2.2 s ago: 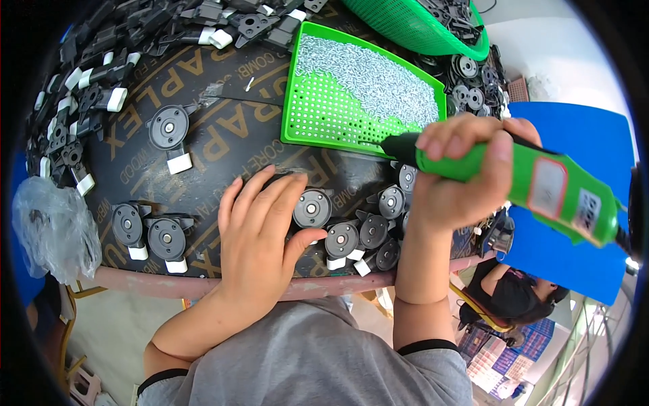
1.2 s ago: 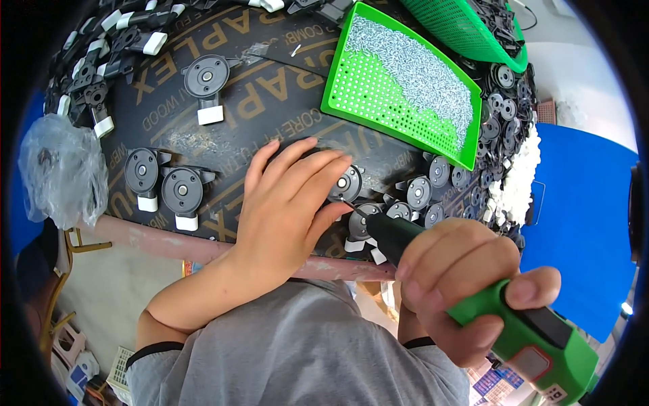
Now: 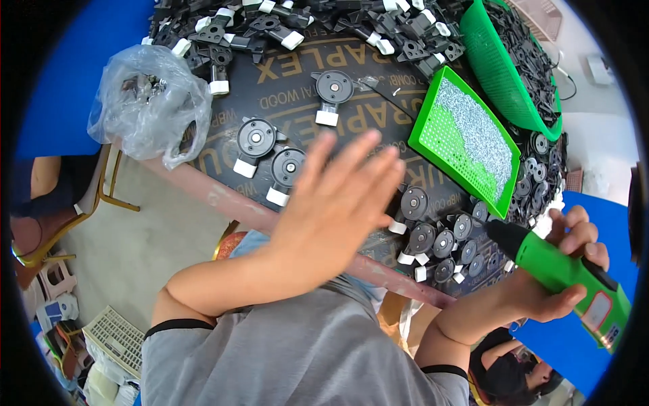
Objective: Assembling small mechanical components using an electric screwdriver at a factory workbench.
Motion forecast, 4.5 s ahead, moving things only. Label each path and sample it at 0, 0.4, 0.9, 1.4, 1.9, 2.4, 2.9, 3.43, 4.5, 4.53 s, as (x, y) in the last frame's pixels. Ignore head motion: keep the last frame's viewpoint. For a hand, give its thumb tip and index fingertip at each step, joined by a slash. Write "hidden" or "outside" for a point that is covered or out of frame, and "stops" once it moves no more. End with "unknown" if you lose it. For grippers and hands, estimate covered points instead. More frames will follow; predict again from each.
green electric screwdriver: (563, 276) (569, 224) (555, 195) (560, 214) (517, 265) (505, 255) (500, 290) (509, 290) (561, 208) (557, 203)
black disc assembly with white tab: (290, 167) (307, 171) (330, 179) (380, 204) (386, 204) stops
left hand: (373, 218)/(398, 166) (292, 192)/(329, 158) (322, 201)/(344, 157) (378, 227)/(391, 190) (382, 222)/(396, 187) (382, 224)/(396, 189) (382, 231)/(389, 202) (380, 230)/(384, 209) (384, 238)/(393, 183) (384, 237)/(392, 181)
right hand: (574, 307)/(594, 241) (570, 186)/(579, 177) (538, 158)/(553, 154) (559, 186)/(569, 174) (504, 270)/(535, 235) (488, 268)/(524, 233) (497, 338)/(544, 296) (508, 340)/(551, 288) (561, 188)/(571, 176) (554, 179)/(564, 167)

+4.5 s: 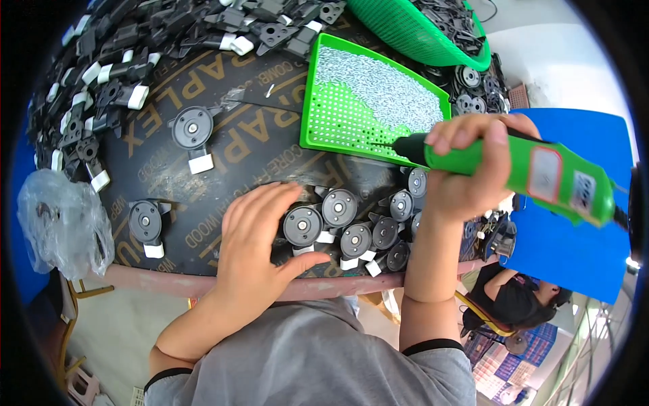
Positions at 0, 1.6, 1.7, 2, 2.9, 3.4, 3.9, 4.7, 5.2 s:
green electric screwdriver: (512, 165) (445, 317) (447, 315) (457, 319) (458, 328) (453, 333) (413, 336) (501, 155) (522, 207)
left hand: (317, 254)/(299, 196) (314, 245)/(307, 206) (309, 239)/(303, 220) (305, 242)/(302, 223) (304, 248)/(309, 228) (310, 248)/(307, 217) (312, 242)/(300, 203) (323, 257)/(303, 200) (319, 251)/(307, 200)
right hand: (502, 136)/(512, 114) (452, 354)/(491, 294) (465, 361)/(501, 303) (474, 362)/(512, 309) (480, 372)/(516, 321) (472, 374)/(507, 331) (375, 353)/(419, 299) (485, 117)/(498, 101) (538, 191)/(548, 158)

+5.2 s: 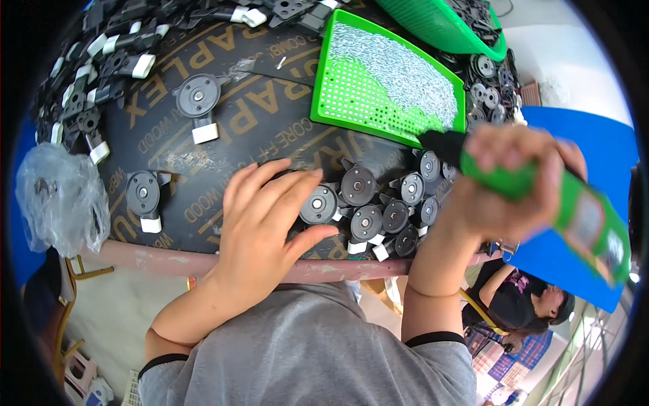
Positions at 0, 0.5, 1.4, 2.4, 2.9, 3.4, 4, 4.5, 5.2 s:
green electric screwdriver: (542, 195) (463, 333) (556, 202) (515, 124) (531, 348) (440, 359) (424, 379) (545, 321) (517, 125)
black disc assembly with white tab: (317, 204) (327, 203) (323, 218) stops
black disc assembly with white tab: (198, 95) (198, 95) hidden (279, 217) (280, 219) (277, 219) (278, 221) (282, 217) (279, 210)
left hand: (327, 231)/(318, 175) (327, 228)/(326, 182) (234, 120)/(224, 65) (292, 235)/(289, 191) (304, 235)/(294, 181) (301, 231)/(292, 185) (301, 232)/(293, 186) (302, 234)/(291, 183) (293, 228)/(275, 179)
right hand: (558, 179)/(568, 147) (426, 347)/(481, 303) (570, 179)/(576, 156) (489, 83)/(505, 73) (548, 338)/(585, 281) (400, 341)/(466, 283) (344, 348)/(394, 315) (565, 290)/(581, 240) (499, 84)/(511, 75)

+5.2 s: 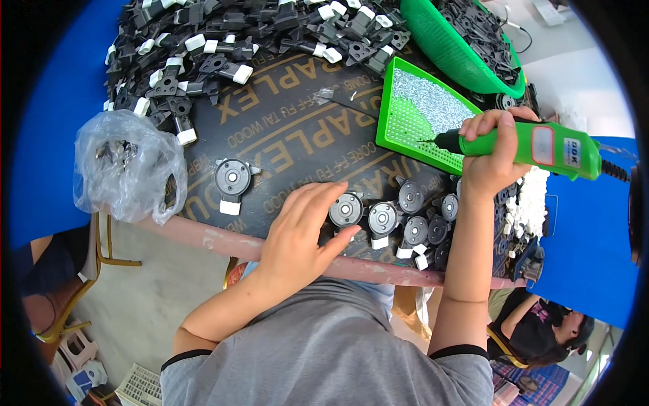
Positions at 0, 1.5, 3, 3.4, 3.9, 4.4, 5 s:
green electric screwdriver: (522, 144) (499, 290) (561, 191) (526, 148) (565, 222) (474, 292) (496, 284)
left hand: (350, 230)/(343, 185) (339, 223)/(346, 208) (355, 230)/(344, 187) (356, 231)/(340, 177) (354, 227)/(343, 178) (354, 223)/(347, 183) (356, 224)/(352, 179)
right hand: (507, 114)/(517, 106) (507, 292)/(522, 242) (553, 156)/(560, 134) (505, 117)/(514, 109) (567, 196)/(575, 170) (441, 271)/(467, 235) (472, 277)/(491, 229)

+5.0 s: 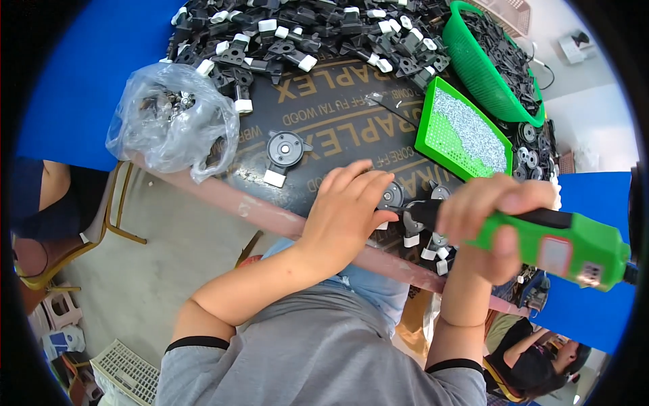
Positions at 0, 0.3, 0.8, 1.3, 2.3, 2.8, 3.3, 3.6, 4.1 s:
green electric screwdriver: (527, 242) (565, 166) (534, 143) (534, 148) (495, 199) (490, 203) (485, 200) (490, 167) (539, 142)
black disc assembly with white tab: (285, 149) (283, 149) (339, 186) (344, 189) stops
left hand: (386, 218)/(389, 173) (281, 167)/(288, 128) (340, 208)/(340, 164) (351, 211)/(345, 170) (355, 209)/(351, 170) (355, 211)/(351, 171) (354, 209)/(350, 172) (357, 209)/(350, 172) (354, 221)/(349, 158)
right hand: (509, 234)/(520, 195) (549, 135)/(556, 129) (514, 116)/(520, 113) (515, 120)/(523, 115) (455, 161)/(470, 131) (451, 166)/(466, 135) (437, 164)/(456, 135) (422, 133)/(440, 112) (517, 112)/(525, 107)

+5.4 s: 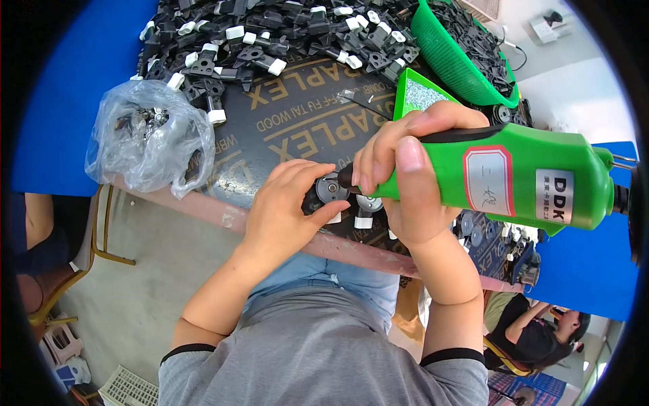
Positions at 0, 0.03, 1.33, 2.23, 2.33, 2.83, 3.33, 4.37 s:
green electric screwdriver: (472, 175) (473, 177) (515, 130) (497, 213) (487, 208) (483, 193) (484, 194) (547, 155)
black disc assembly with white tab: (332, 188) (331, 188) (330, 186) (337, 183) (336, 184) (335, 183) (335, 184) (390, 195)
left hand: (340, 207)/(329, 167) (340, 207)/(329, 167) (337, 209)/(326, 159) (343, 204)/(334, 161) (342, 204)/(333, 162) (341, 204)/(334, 162) (339, 204)/(333, 162) (393, 221)/(390, 178)
right hand: (394, 143)/(420, 118) (392, 143)/(419, 117) (492, 104)/(500, 98) (440, 180)/(455, 150) (426, 176)/(445, 148) (409, 158)/(432, 138) (398, 168)/(429, 145) (506, 179)/(526, 156)

